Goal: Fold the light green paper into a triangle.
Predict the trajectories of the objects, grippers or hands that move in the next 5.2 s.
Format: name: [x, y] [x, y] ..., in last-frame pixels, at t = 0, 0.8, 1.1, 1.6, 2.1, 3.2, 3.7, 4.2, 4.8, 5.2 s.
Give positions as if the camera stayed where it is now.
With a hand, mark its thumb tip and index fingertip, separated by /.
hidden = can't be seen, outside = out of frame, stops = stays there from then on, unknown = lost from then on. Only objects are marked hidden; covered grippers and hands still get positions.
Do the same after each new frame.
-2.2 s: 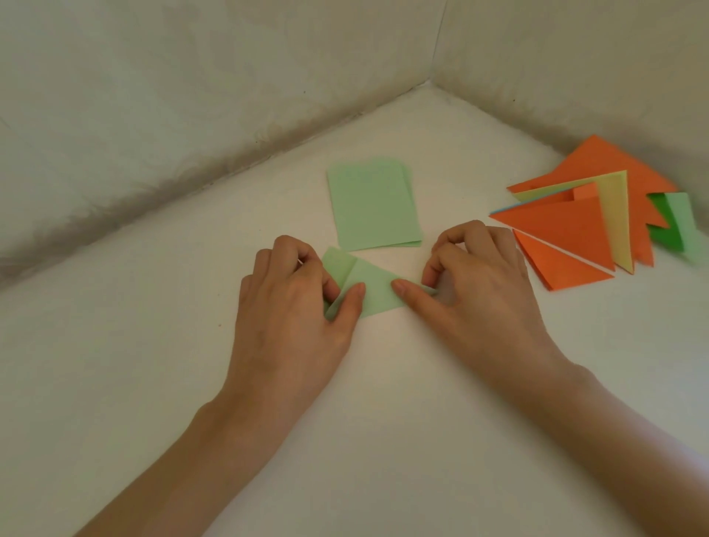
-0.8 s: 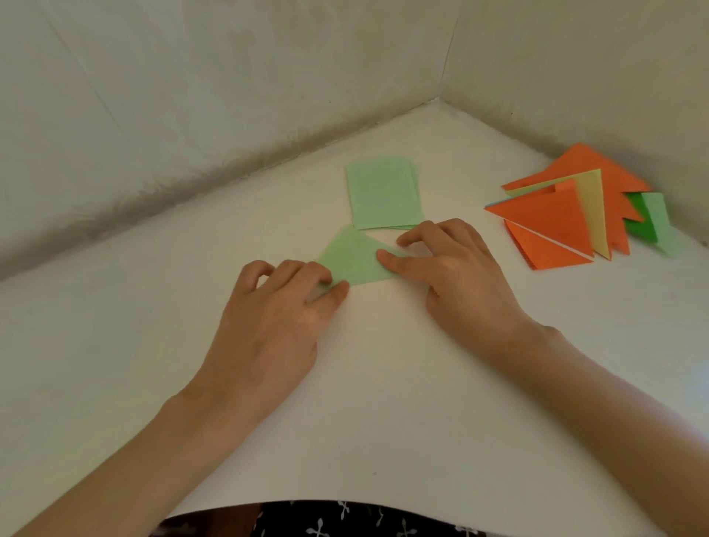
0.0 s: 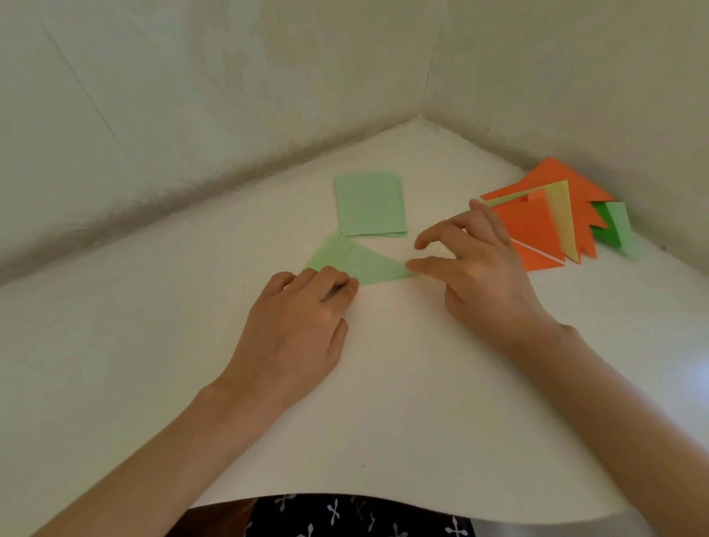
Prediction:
light green paper: [350, 262] [361, 264] [366, 282] [365, 290] [360, 296] [364, 294] [367, 289] [375, 284] [378, 296] [378, 294]
left hand: [332, 309]/[340, 290] [330, 309]/[335, 285] [345, 289]/[329, 294] [347, 287]/[331, 283] [343, 289]/[332, 283] [342, 289]/[337, 277] [345, 293]/[335, 281] [339, 270]/[340, 260] [311, 292]/[335, 287] [309, 296]/[324, 291]
right hand: [459, 262]/[414, 258] [376, 317]/[367, 311] [392, 242]/[377, 235] [365, 248]/[359, 248] [362, 254]/[353, 257] [388, 252]/[354, 247] [378, 244]/[376, 246] [350, 271]/[343, 251] [393, 280]/[348, 280] [403, 277]/[362, 270]

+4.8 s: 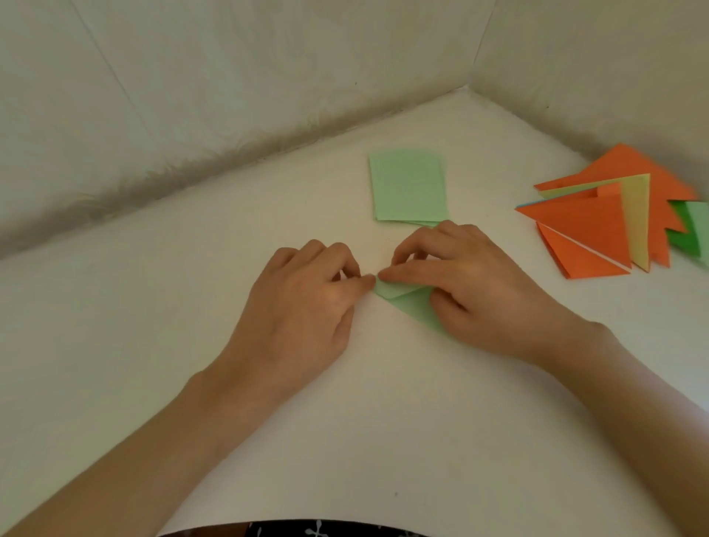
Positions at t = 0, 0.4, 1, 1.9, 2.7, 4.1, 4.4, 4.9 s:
light green paper: [417, 297] [417, 294] [416, 293] [412, 283] [402, 278] [415, 289] stops
left hand: [343, 288]/[366, 282] [339, 292]/[354, 285] [348, 294]/[351, 291] [371, 274]/[357, 258] [378, 270]/[381, 225] [368, 255]/[370, 247] [379, 247]/[378, 252] [376, 257]/[374, 272]
right hand: [437, 280]/[382, 275] [448, 278]/[398, 265] [425, 274]/[394, 262] [399, 288]/[383, 243] [411, 227]/[401, 244] [408, 253]/[393, 248] [396, 261]/[401, 278] [419, 229]/[392, 274]

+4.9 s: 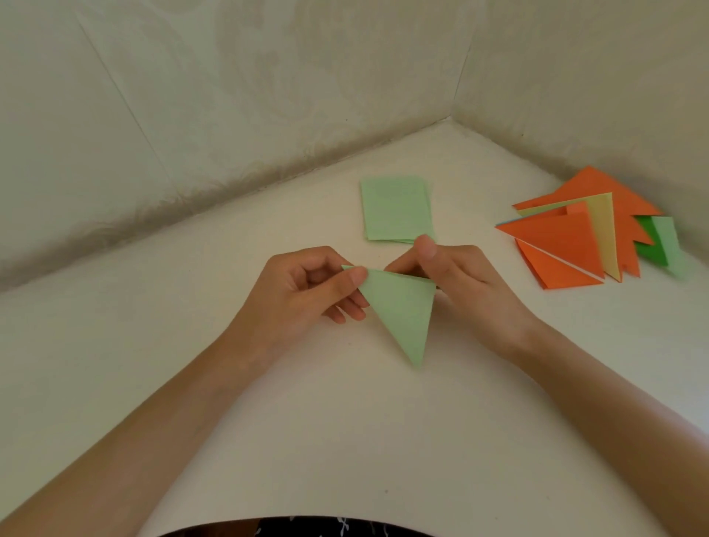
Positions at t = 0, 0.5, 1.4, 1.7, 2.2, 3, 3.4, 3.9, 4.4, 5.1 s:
light green paper: [401, 303] [372, 308] [390, 307] [391, 309] [394, 306] [388, 310] [386, 304] [388, 305] [393, 310] [404, 309]
left hand: [364, 271]/[363, 286] [348, 253]/[354, 267] [371, 314]/[375, 310] [370, 311]/[367, 315] [375, 313]/[369, 308] [343, 369]/[326, 370] [367, 329]/[358, 333] [381, 310]/[360, 286] [398, 315]/[368, 288] [389, 301]/[396, 286]
right hand: [399, 246]/[379, 288] [382, 283]/[391, 302] [388, 279]/[392, 252] [415, 316]/[405, 292] [417, 285]/[385, 267] [409, 279]/[384, 267] [387, 299]/[381, 260] [385, 297]/[381, 260] [389, 303]/[409, 285] [409, 301]/[422, 289]

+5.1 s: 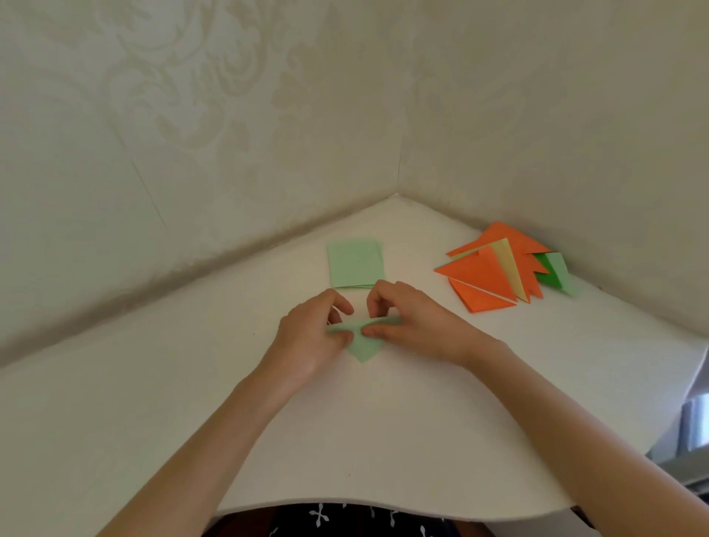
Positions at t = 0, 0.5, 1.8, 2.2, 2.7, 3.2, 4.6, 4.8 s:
light green paper: [363, 338] [474, 269] [466, 275] stops
light green paper: [356, 262] [356, 261] [348, 313] [341, 319] [337, 321] [339, 322] [337, 321] [344, 319]
left hand: [350, 331]/[353, 317] [359, 299]/[366, 284] [319, 337]/[321, 343] [312, 333]/[306, 331] [312, 328]/[295, 335] [305, 327]/[294, 335] [308, 337]/[320, 326] [307, 342]/[319, 330]
right hand: [364, 328]/[372, 317] [493, 281]/[483, 280] [361, 332]/[366, 334] [340, 302]/[346, 312] [340, 305]/[352, 311] [338, 305]/[352, 311] [332, 298]/[350, 302] [346, 294]/[376, 286]

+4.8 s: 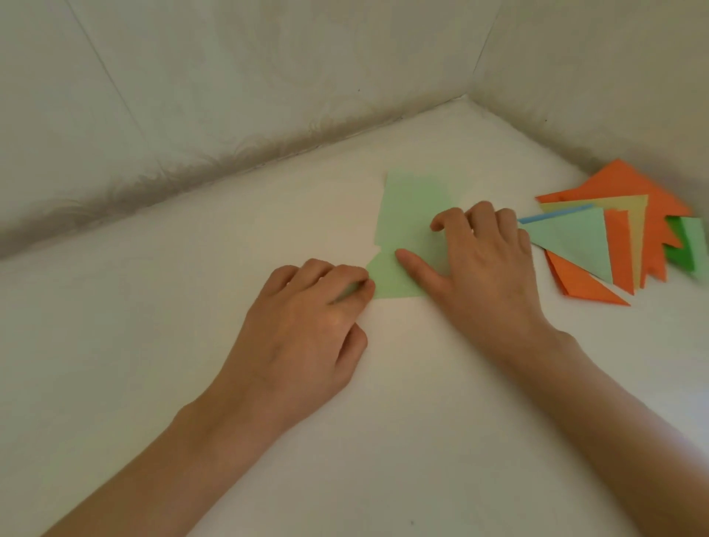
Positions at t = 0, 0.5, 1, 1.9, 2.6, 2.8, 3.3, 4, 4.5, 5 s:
light green paper: [391, 276] [399, 275] [402, 275] [393, 278] [413, 284] [412, 283] [416, 283] [419, 284] [419, 279] [420, 286]
left hand: [349, 314]/[359, 290] [354, 319]/[363, 293] [352, 320]/[362, 297] [310, 333]/[308, 316] [382, 307]/[384, 301] [402, 319]/[399, 299] [412, 310]/[400, 305] [411, 331]/[411, 311] [423, 319]/[406, 308] [376, 334]/[413, 330]
right hand: [404, 246]/[441, 235] [416, 311]/[407, 292] [450, 277]/[442, 262] [460, 310]/[417, 281] [444, 348]/[418, 305] [427, 333]/[413, 304] [424, 335]/[409, 308] [425, 311]/[422, 308] [428, 321]/[425, 315] [437, 333]/[435, 327]

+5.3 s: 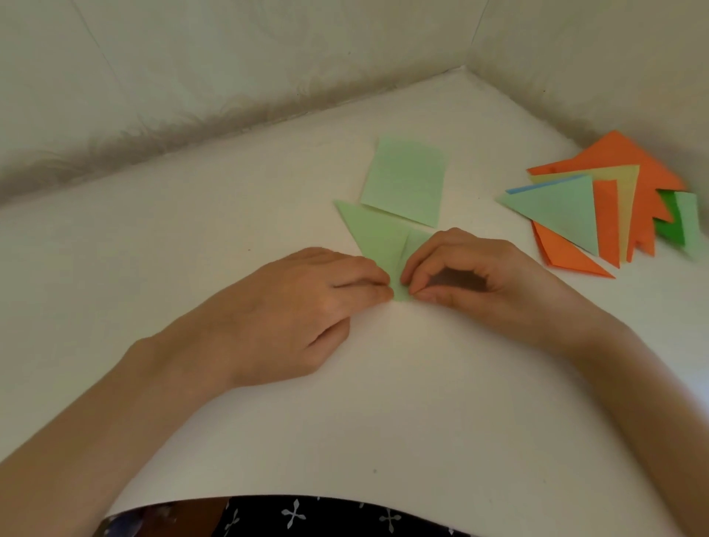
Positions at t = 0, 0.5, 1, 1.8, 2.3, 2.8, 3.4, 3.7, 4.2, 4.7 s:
light green paper: [397, 247] [394, 244] [394, 243] [394, 242] [394, 243] [394, 243] [396, 244] [396, 244] [408, 270] [405, 256]
left hand: [347, 305]/[383, 294] [345, 307]/[381, 302] [341, 306]/[381, 299] [347, 311]/[388, 303] [348, 317]/[390, 310] [350, 307]/[392, 299] [354, 306]/[389, 301] [356, 305]/[391, 299] [356, 289]/[370, 282] [375, 275]/[357, 281]
right hand: [414, 287]/[407, 289] [401, 280]/[408, 278] [399, 275]/[403, 273] [397, 278]/[402, 275] [398, 280]/[403, 276] [401, 274]/[402, 273] [423, 267]/[404, 247] [407, 264]/[407, 227] [399, 306]/[385, 272] [386, 280]/[380, 266]

